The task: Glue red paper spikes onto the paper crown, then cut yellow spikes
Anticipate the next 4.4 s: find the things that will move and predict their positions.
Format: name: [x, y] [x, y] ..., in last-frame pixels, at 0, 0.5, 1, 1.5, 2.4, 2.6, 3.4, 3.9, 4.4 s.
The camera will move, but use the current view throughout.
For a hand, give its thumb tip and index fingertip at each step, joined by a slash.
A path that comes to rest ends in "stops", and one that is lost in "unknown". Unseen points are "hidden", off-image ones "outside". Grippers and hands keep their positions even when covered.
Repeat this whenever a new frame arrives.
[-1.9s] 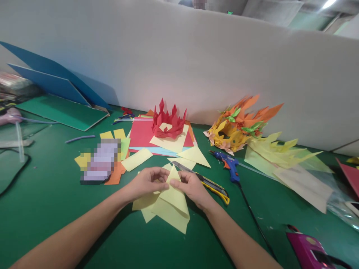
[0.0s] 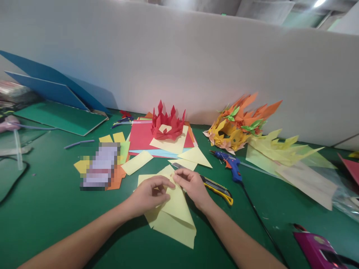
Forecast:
pale yellow paper sheet folded into a triangle: [176, 207] [176, 209] [175, 209] [176, 210] [165, 186] [164, 187] stops
left hand: [169, 197]/[173, 191] [171, 199]/[176, 190] [169, 199]/[177, 188] [169, 201]/[177, 188] [160, 181]/[163, 175] [160, 180]/[162, 177] [159, 204]/[160, 186] [158, 203]/[160, 186] [160, 200]/[160, 186]
right hand: [171, 175]/[173, 178] [172, 173]/[173, 178] [172, 174]/[173, 178] [172, 173]/[173, 180] [170, 180]/[163, 178] [166, 184]/[161, 183] [162, 193]/[159, 189] stops

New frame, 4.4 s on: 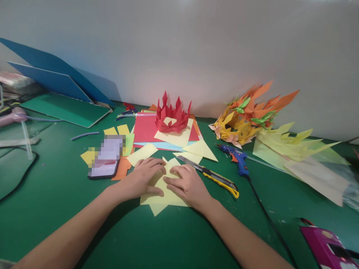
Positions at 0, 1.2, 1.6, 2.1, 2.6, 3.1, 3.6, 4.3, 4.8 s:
left hand: [165, 191]/[165, 177] [166, 179]/[166, 171] [164, 174]/[165, 172] [164, 174]/[165, 172] [164, 175]/[170, 168] [165, 166]/[167, 170] [167, 168]/[169, 175] [148, 151]/[152, 154] [157, 160]/[159, 164]
right hand: [166, 185]/[163, 181] [174, 172]/[170, 178] [175, 177]/[174, 182] [177, 181]/[190, 195] [174, 177]/[176, 175] [177, 174]/[176, 175] [175, 173]/[175, 179] [183, 171]/[184, 177] [193, 164]/[192, 169]

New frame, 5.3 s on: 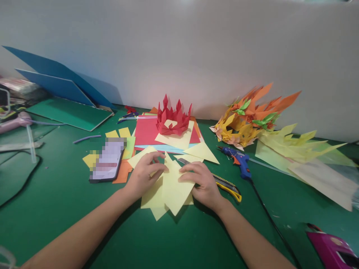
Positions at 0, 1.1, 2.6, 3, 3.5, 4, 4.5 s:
pale yellow paper sheet folded into a triangle: [175, 185] [169, 177] [170, 176] [170, 176] [171, 176] [172, 176] [170, 173]
left hand: [162, 166]/[167, 172] [164, 168]/[165, 172] [162, 175]/[167, 180] [162, 175]/[167, 180] [163, 177]/[170, 179] [163, 176]/[170, 179] [163, 176]/[167, 181]
right hand: [188, 178]/[180, 182] [173, 176]/[175, 182] [175, 176]/[173, 178] [181, 181]/[174, 185] [181, 182]/[175, 185] [179, 184]/[174, 186] [168, 190]/[158, 190]

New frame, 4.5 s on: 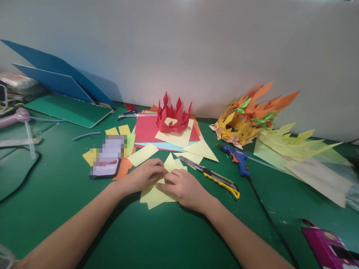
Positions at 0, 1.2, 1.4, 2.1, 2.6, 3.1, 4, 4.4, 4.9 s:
yellow and black utility knife: [214, 176] [212, 175] [211, 173] [211, 176] [211, 178] [211, 177] [209, 181] [203, 182] [201, 183]
left hand: [162, 173]/[167, 178] [166, 184]/[169, 177] [166, 183]/[168, 178] [166, 176]/[169, 179] [167, 173]/[170, 177] [166, 181]/[173, 177] [160, 175]/[173, 178] stops
right hand: [167, 187]/[157, 186] [199, 170]/[193, 162] [201, 169]/[194, 161] [190, 176]/[181, 175] [192, 177]/[181, 176] [190, 177]/[181, 176] [189, 181]/[180, 181] [183, 182]/[175, 181] [181, 185]/[174, 184]

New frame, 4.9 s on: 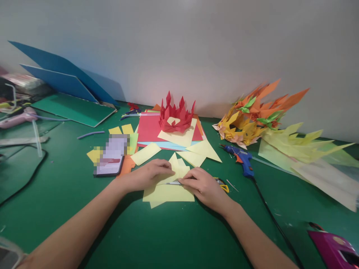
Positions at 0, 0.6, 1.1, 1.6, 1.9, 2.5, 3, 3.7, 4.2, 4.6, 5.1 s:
pale yellow paper sheet folded into a triangle: [176, 170] [176, 167] [175, 166] [175, 166] [175, 169] [174, 168] [176, 167] [200, 153] stops
yellow and black utility knife: [204, 183] [196, 185] [193, 186] [191, 187] [192, 190] [212, 173] [217, 178] stops
pale yellow paper offcut strip: hidden hidden hidden hidden hidden hidden [163, 164] [147, 150] [143, 149] [137, 151] [136, 154]
pale yellow rectangular paper sheet: [168, 192] [168, 192] [168, 192] [168, 192] [168, 192] [168, 192] [168, 192] [168, 192] [169, 181] stops
left hand: [162, 172]/[174, 178] [161, 172]/[174, 178] [161, 172]/[172, 178] [160, 172]/[172, 178] [161, 170]/[174, 174] [170, 182]/[173, 169] [165, 166]/[171, 155] [146, 152]/[146, 143] [156, 158]/[160, 153] [158, 157]/[160, 150] [168, 177]/[170, 159]
right hand: [184, 184]/[177, 183] [175, 186]/[169, 185] [171, 186]/[166, 186] [170, 187]/[164, 187] [180, 191]/[170, 193] [198, 168]/[191, 165] [183, 176]/[182, 155] [208, 160]/[206, 157] [185, 176]/[177, 169] [174, 197]/[170, 178] [176, 195]/[174, 190]

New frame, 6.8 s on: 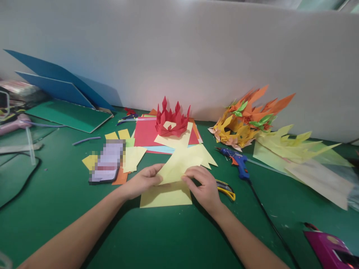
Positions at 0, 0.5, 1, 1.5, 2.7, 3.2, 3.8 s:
pale yellow rectangular paper sheet: [178, 165] [179, 163] [183, 165] [183, 167] [194, 163] [194, 161] [198, 161]
left hand: [168, 177]/[174, 168] [171, 175]/[168, 176] [176, 181]/[173, 170] [178, 179]/[169, 180] [176, 186]/[171, 180] [176, 184]/[171, 178] [176, 183]/[170, 184]
right hand: [183, 176]/[183, 182] [188, 171]/[198, 163] [177, 182]/[173, 169] [176, 177]/[174, 175] [187, 167]/[185, 173] [182, 173]/[183, 175] [183, 170]/[185, 177]

